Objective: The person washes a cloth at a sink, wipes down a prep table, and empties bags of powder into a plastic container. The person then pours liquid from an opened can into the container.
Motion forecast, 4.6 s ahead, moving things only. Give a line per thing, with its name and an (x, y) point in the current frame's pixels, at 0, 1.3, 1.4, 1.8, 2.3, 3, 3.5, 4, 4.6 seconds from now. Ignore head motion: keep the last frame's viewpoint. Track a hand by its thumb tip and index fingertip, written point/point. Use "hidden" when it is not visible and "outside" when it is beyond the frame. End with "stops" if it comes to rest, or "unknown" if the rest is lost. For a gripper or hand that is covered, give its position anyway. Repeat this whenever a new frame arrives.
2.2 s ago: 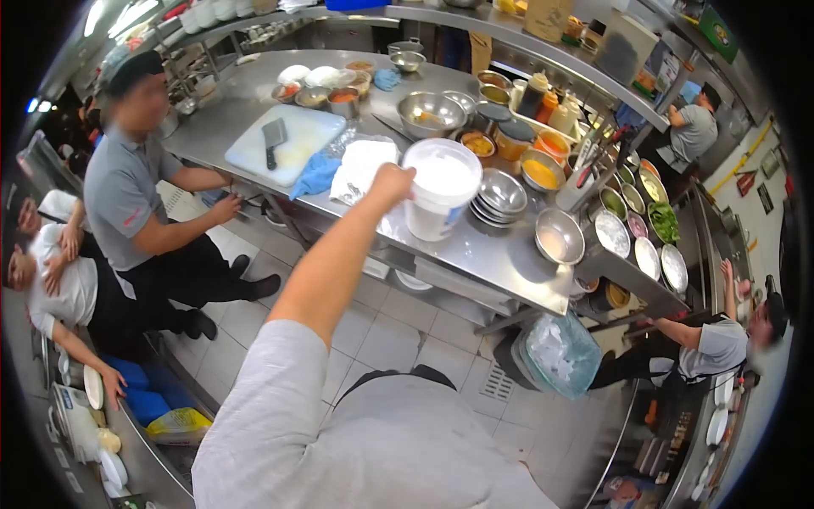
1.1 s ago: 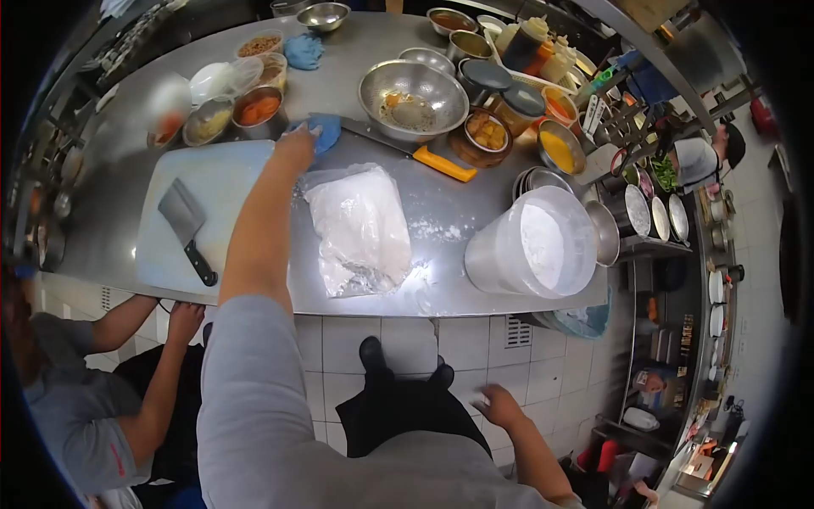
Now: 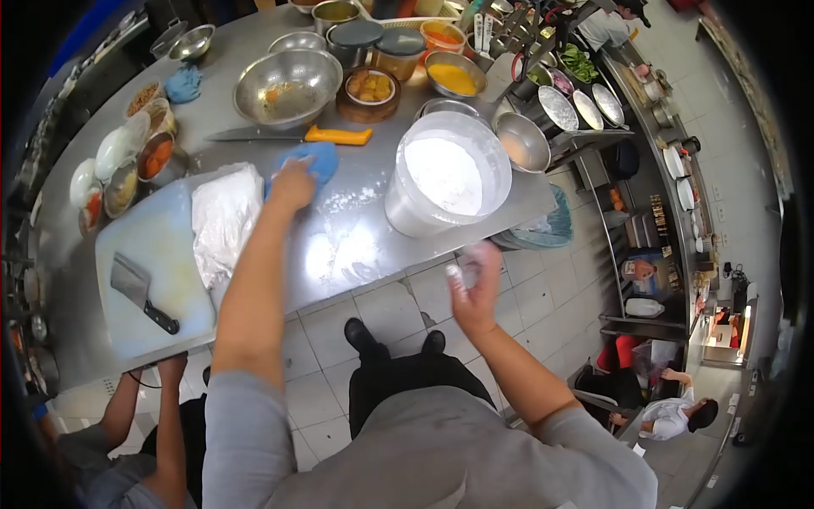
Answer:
white plastic tub of powder: (445, 176) (622, 268) (616, 278) (583, 261) (468, 224) (391, 208) stops
blue cleaning cloth: (309, 165) (501, 208) (501, 208) (501, 208) (501, 208) (501, 208) (509, 202) (424, 212) (543, 220)
left hand: (309, 170)/(310, 151) (480, 138)/(455, 133) (449, 137)/(425, 138) (424, 226)/(418, 224) (385, 498)/(388, 496) (337, 463)/(337, 463) (324, 451)/(322, 447) (335, 472)/(333, 469) (382, 482)/(378, 479)
right hand: (441, 269)/(457, 244) (625, 305)/(639, 291) (624, 310)/(640, 293) (599, 303)/(617, 282) (512, 279)/(526, 247) (414, 282)/(447, 250) (502, 245)/(516, 214) (442, 246)/(441, 224) (557, 210)/(564, 203)

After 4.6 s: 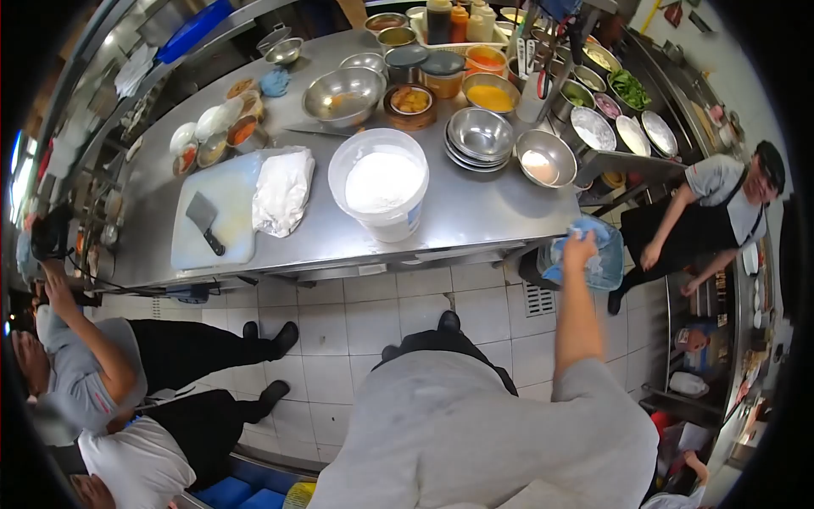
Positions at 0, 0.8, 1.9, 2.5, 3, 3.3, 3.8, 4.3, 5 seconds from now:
blue cleaning cloth: (576, 248) (487, 193) (485, 201) (485, 201) hidden hidden hidden hidden hidden
left hand: (337, 451)/(335, 448) (320, 418)/(320, 415) (459, 308)/(456, 307) (634, 257)/(625, 255) (700, 242)/(696, 244) (710, 215)/(707, 218) (732, 142)/(733, 151) (698, 94)/(698, 96) (680, 98)/(678, 98)
right hand: (575, 229)/(587, 225) (457, 229)/(482, 197) (581, 418)/(585, 421) (614, 414)/(607, 422) (607, 412)/(601, 419) (661, 383)/(656, 389) (701, 285)/(700, 290) (721, 149)/(723, 148) (705, 121)/(710, 123)

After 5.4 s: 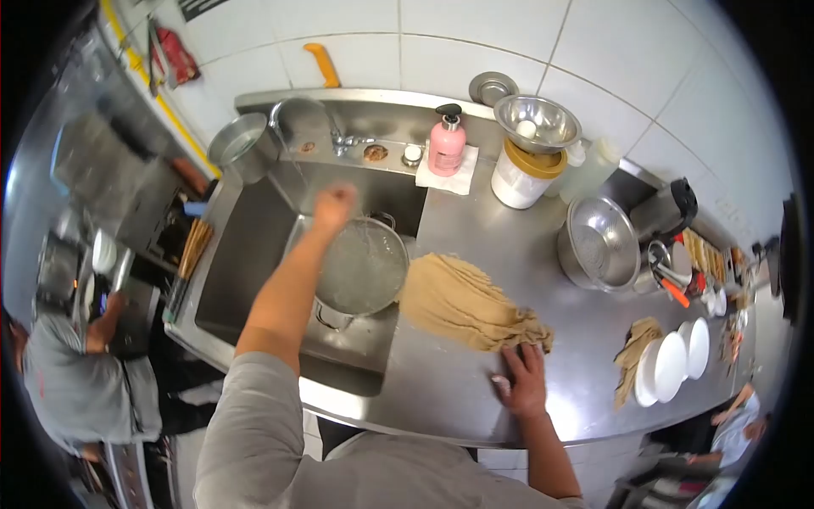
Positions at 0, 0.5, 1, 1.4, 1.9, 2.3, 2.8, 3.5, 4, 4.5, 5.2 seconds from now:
left hand: (353, 187)/(351, 189) (361, 144)/(368, 132) (366, 143)/(373, 130) (364, 142)/(363, 119) (334, 113)/(359, 112) (305, 133)/(318, 137) (273, 138)/(293, 131) (291, 142)/(292, 132) (371, 143)/(360, 126) (533, 350)/(534, 315) (654, 443)/(656, 447)
right hand: (492, 376)/(508, 348) (483, 355)/(511, 340) (431, 361)/(474, 350) (416, 357)/(470, 350) (416, 357)/(465, 350) (313, 235)/(323, 235) (282, 126)/(290, 121) (286, 134)/(298, 134) (588, 443)/(580, 450) unknown

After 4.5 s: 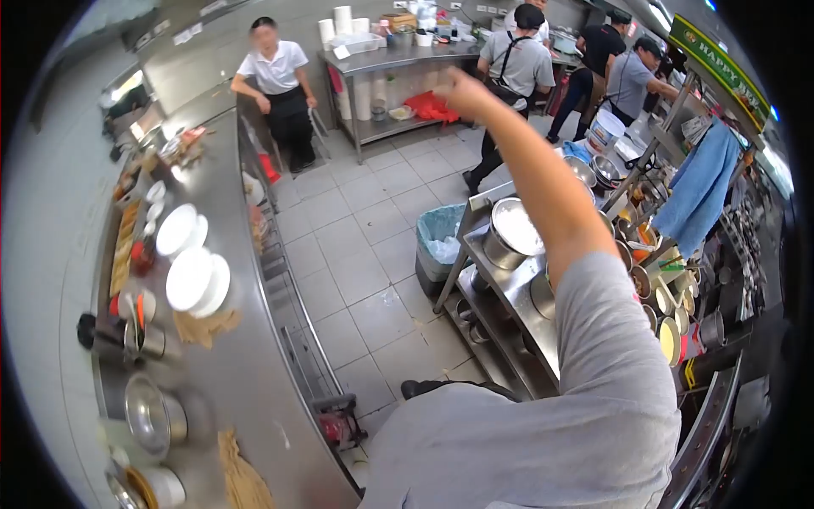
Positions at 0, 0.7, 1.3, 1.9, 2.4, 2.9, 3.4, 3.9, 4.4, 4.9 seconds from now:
white plastic tub of powder: (605, 131) (605, 131) (605, 131) (605, 131) (605, 131) (605, 131) (605, 131) (602, 126) (584, 86) (560, 65)
left hand: (231, 496)/(216, 497) (265, 228)/(270, 218) (320, 171)/(316, 177) (386, 96)/(379, 95) (431, 13)/(428, 9) (476, 94)/(473, 96) (553, 95)/(560, 100) (591, 102)/(607, 111) (571, 73)/(579, 74) (550, 56)/(556, 53)
right hand: (432, 91)/(437, 77) (441, 178)/(447, 175) (461, 201)/(468, 212) (458, 132)/(463, 139) (478, 155)/(481, 162) (510, 127)/(512, 135) (580, 111)/(596, 118) (589, 112)/(605, 122) (573, 75)/(588, 81) (553, 59)/(563, 60)

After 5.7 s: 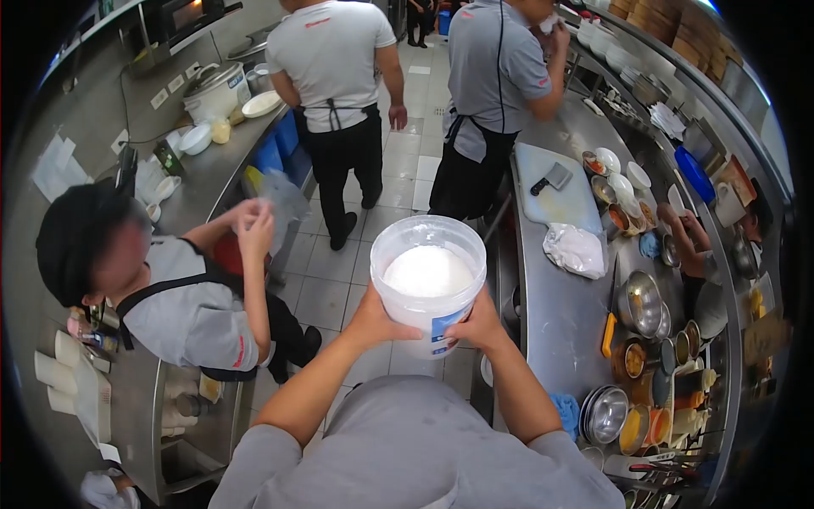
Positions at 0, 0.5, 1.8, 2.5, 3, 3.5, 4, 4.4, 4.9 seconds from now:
white plastic tub of powder: (429, 281) (419, 290) (385, 315) (382, 332) (385, 340) (385, 336) (391, 336) (389, 338) (388, 343)
left hand: (424, 333)/(400, 254) (407, 330)/(388, 267) (369, 344)/(358, 301) (351, 339)/(356, 323) (341, 332)/(355, 326) (337, 335)/(357, 327) (348, 334)/(365, 330) (344, 335)/(363, 331) (345, 345)/(364, 336)
right hand: (439, 330)/(464, 255) (424, 324)/(443, 255) (380, 333)/(393, 280) (360, 328)/(374, 285) (356, 324)/(368, 290) (357, 324)/(368, 288) (358, 322)/(375, 291) (357, 322)/(375, 289) (355, 329)/(370, 293)

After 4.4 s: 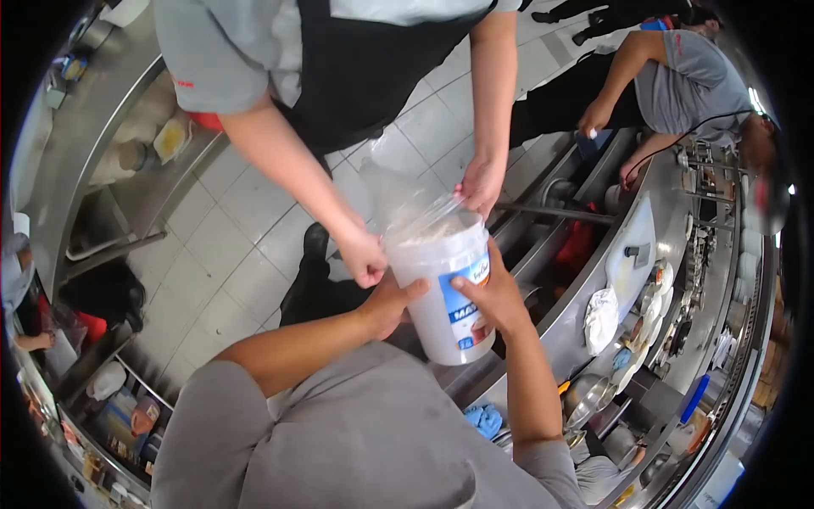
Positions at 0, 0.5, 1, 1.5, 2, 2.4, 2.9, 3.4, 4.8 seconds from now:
white plastic tub of powder: (443, 286) (439, 294) (438, 301) (431, 302) (432, 311) (430, 310) (432, 315) (434, 313) (435, 305)
left hand: (426, 284)/(429, 264) (417, 300)/(425, 272) (418, 298)/(419, 274) (406, 289)/(417, 272) (410, 311)/(415, 289) (414, 309)/(413, 289) (415, 320)/(415, 290) (414, 309)/(419, 289) (409, 297)/(420, 276)
right hand: (452, 277)/(486, 233) (447, 291)/(481, 238) (445, 291)/(477, 240) (439, 290)/(470, 243) (439, 312)/(469, 260) (435, 302)/(466, 258) (443, 318)/(472, 257) (438, 318)/(467, 261) (439, 297)/(470, 245)

